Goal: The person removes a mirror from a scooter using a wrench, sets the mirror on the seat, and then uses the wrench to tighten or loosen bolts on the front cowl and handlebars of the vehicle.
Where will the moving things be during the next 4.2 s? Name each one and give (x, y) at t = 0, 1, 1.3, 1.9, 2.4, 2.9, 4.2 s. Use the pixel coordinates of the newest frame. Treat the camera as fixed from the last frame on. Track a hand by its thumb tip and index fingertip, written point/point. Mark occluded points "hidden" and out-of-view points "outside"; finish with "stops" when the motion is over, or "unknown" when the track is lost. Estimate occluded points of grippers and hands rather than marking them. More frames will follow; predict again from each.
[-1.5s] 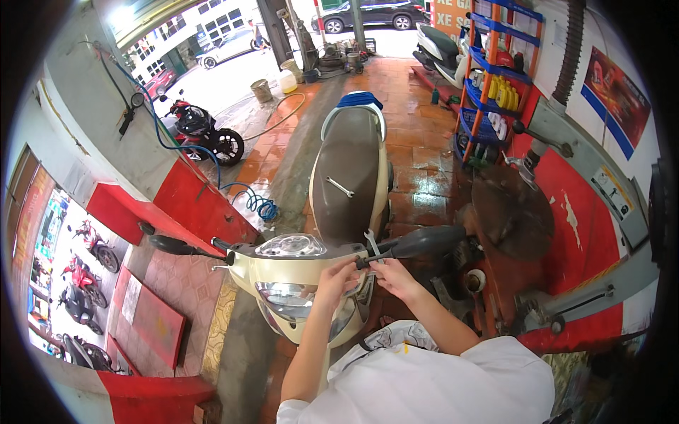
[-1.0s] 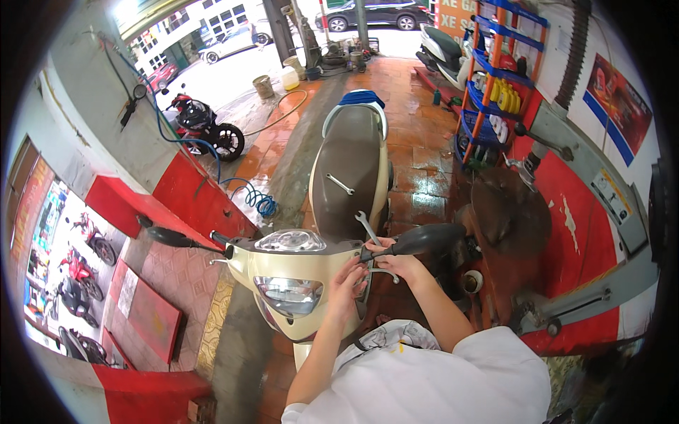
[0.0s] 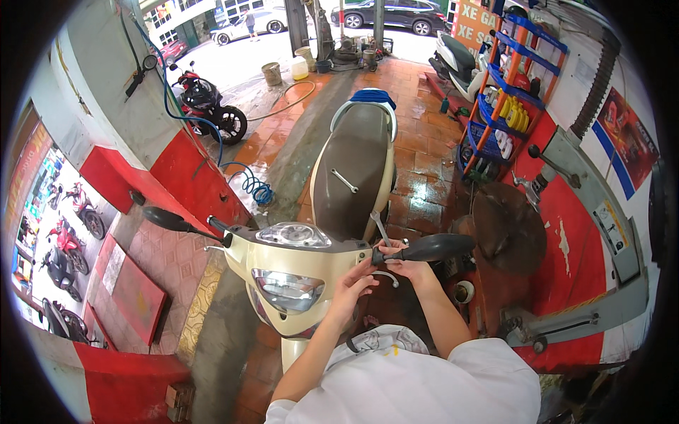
silver combination wrench: (382, 230) (388, 231) (385, 279) (375, 264) (383, 254) hidden (408, 309)
left hand: (369, 277)/(369, 260) (378, 287)/(375, 261) (348, 282)/(346, 272) (339, 273)/(337, 266) (341, 273)/(339, 267) (346, 271)/(338, 268) (364, 260)/(353, 256)
right hand: (383, 249)/(382, 248) (391, 242)/(383, 247) (392, 279)/(383, 290) (381, 265)/(385, 277) (387, 261)/(392, 268) (370, 283)/(385, 266) (402, 321)/(405, 319)

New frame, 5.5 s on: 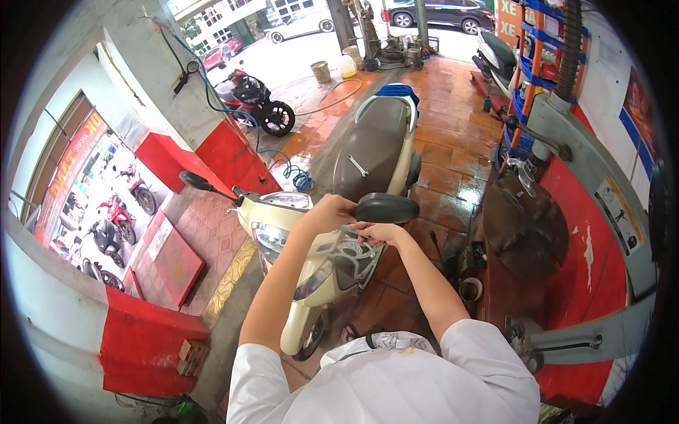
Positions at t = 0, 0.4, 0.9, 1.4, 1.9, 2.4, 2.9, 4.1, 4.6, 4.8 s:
black rear-view mirror: (384, 209) (384, 209) (388, 209) (364, 243) (279, 201) (338, 255) (343, 162) (278, 201) (349, 250) (276, 232)
silver combination wrench: (355, 231) (353, 234) (338, 241) (354, 255) (371, 270) (390, 272) (387, 279) (398, 275) (399, 273) (393, 271)
left hand: (350, 222)/(358, 211) (349, 222)/(357, 211) (354, 224)/(359, 212) (357, 242)/(351, 224) (311, 211)/(315, 207) (348, 236)/(344, 227) (351, 191)/(339, 193) (307, 194)/(313, 203) (347, 227)/(340, 220) (309, 220)/(310, 217)
right hand: (358, 233)/(349, 231) (348, 236)/(346, 240) (332, 242)/(326, 247) (333, 244)/(329, 248) (370, 273)/(368, 281) (388, 281)/(388, 288) (388, 287)/(387, 293) (394, 283)/(402, 293) stops

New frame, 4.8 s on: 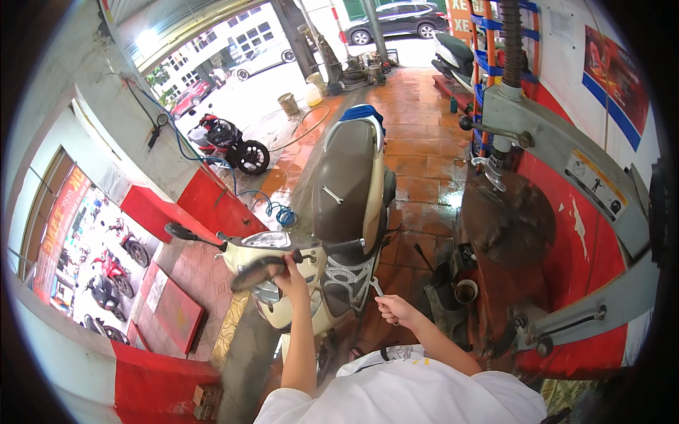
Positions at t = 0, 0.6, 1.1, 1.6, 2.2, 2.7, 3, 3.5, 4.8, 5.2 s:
black rear-view mirror: (258, 272) (297, 294) (356, 223) (265, 214) (352, 229) (344, 277) (345, 273) (313, 295) (276, 276) (263, 216)
silver combination wrench: (379, 290) (379, 295) (377, 296) (374, 296) (380, 295) (374, 296) (372, 301) (370, 295) (372, 307) (380, 306)
left hand: (289, 256)/(290, 253) (310, 265)/(308, 259) (341, 236)/(334, 235) (293, 223)/(291, 228) (337, 242)/(330, 238) (333, 254)/(325, 262) (333, 245)/(331, 260) (317, 258)/(315, 264) (293, 241)/(303, 255) (293, 219)/(291, 233)
right hand: (378, 299)/(388, 307) (378, 302)/(387, 309) (375, 304)/(383, 312) (373, 303)/(382, 311) (378, 303)/(386, 311) (371, 302)/(379, 309) (370, 300)/(377, 308) (368, 304)/(377, 311) (372, 315)/(380, 322) (379, 314)/(388, 321)

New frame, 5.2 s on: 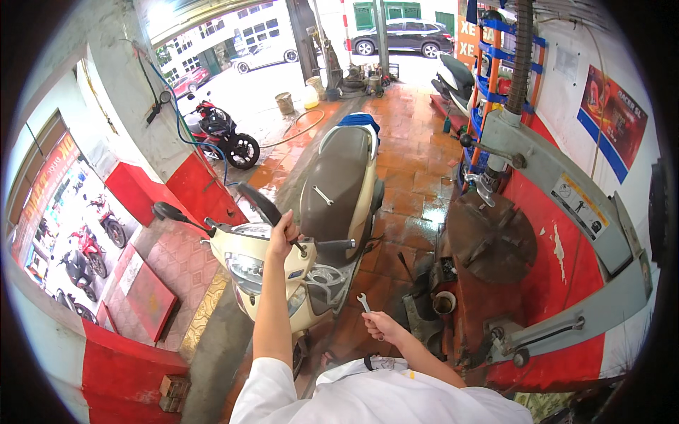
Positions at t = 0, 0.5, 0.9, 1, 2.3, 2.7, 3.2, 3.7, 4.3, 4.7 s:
black rear-view mirror: (261, 205) (276, 196) (314, 191) (354, 215) (309, 255) (303, 232) (325, 174) (323, 169) (319, 173) (319, 173)
silver combination wrench: (366, 306) (365, 304) (365, 306) (367, 306) (352, 304) (347, 284) (366, 213) (340, 192) (336, 186) (349, 203)
left hand: (290, 211)/(287, 225) (298, 207)/(296, 215) (321, 213)/(318, 226) (344, 233)/(336, 236) (328, 296)/(333, 273) (323, 280)/(326, 264) (310, 219)/(307, 211) (305, 225)/(303, 224) (307, 219)/(305, 218) (297, 266)/(294, 264)
right hand: (364, 315)/(373, 322) (365, 311)/(373, 319) (363, 314)/(372, 321) (366, 314)/(375, 321) (337, 319)/(334, 313) (326, 300)/(326, 296) (349, 225)/(353, 223) (337, 194)/(343, 196) (337, 190)/(339, 193) (351, 204)/(350, 210)

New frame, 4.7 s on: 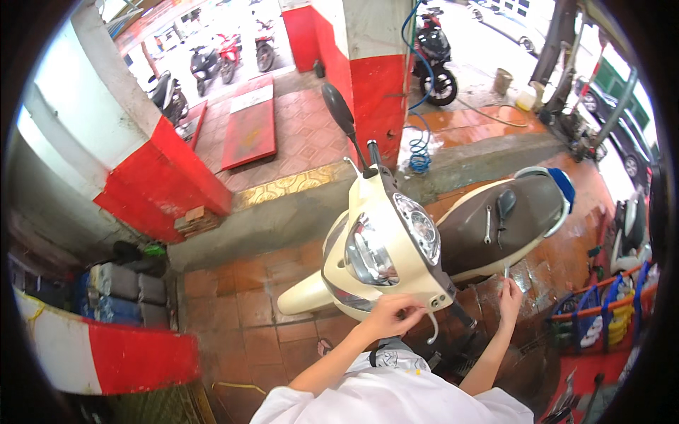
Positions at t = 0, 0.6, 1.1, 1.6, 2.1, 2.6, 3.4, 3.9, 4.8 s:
silver combination wrench: (506, 275) (417, 205) (387, 159) (382, 156) (383, 156) (389, 154) (392, 152) (389, 153) (384, 150)
left hand: (421, 310)/(421, 306) (336, 293)/(337, 291) (365, 186)/(356, 177) (373, 175)/(364, 170) (369, 171)/(368, 177) (365, 169)/(370, 175) stops
right hand: (506, 278)/(500, 279) (405, 220)/(405, 218) (382, 182)/(380, 167) (377, 177)/(377, 167) (378, 176)/(377, 170) (379, 173)/(379, 165) (378, 169)/(380, 165) (377, 170)/(379, 166) (376, 161)/(378, 164)

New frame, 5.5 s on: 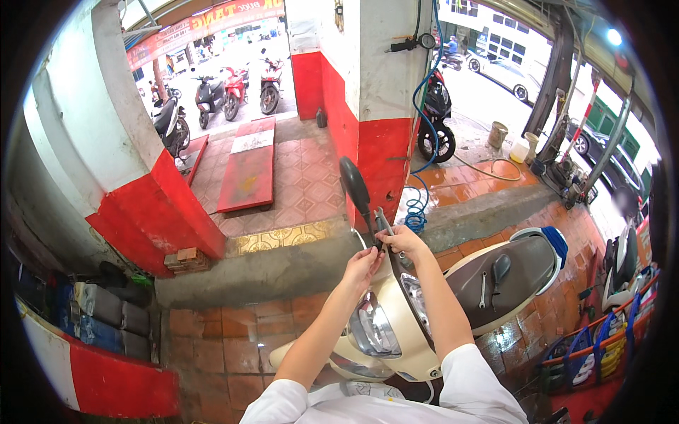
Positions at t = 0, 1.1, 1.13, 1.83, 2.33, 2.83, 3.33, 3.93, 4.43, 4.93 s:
silver combination wrench: (386, 225) (389, 227) (389, 227) (393, 225) (390, 223) (395, 230) (390, 263) (385, 257) (374, 258) (376, 257)
left hand: (375, 249)/(375, 249) (370, 246)/(373, 247) (370, 246)/(372, 247) (371, 245)/(372, 245) (370, 244)/(372, 244) (371, 242)/(374, 242) (362, 216)/(362, 216) (386, 203)/(374, 213) stops
right hand: (378, 237)/(377, 239) (380, 238)/(377, 237) (381, 238)/(377, 237) (381, 237)/(379, 235) (381, 236)/(378, 234) (383, 234)/(380, 235) (394, 272)/(385, 273) (384, 274)/(375, 271) (366, 264)/(363, 262) (376, 259)/(364, 270)

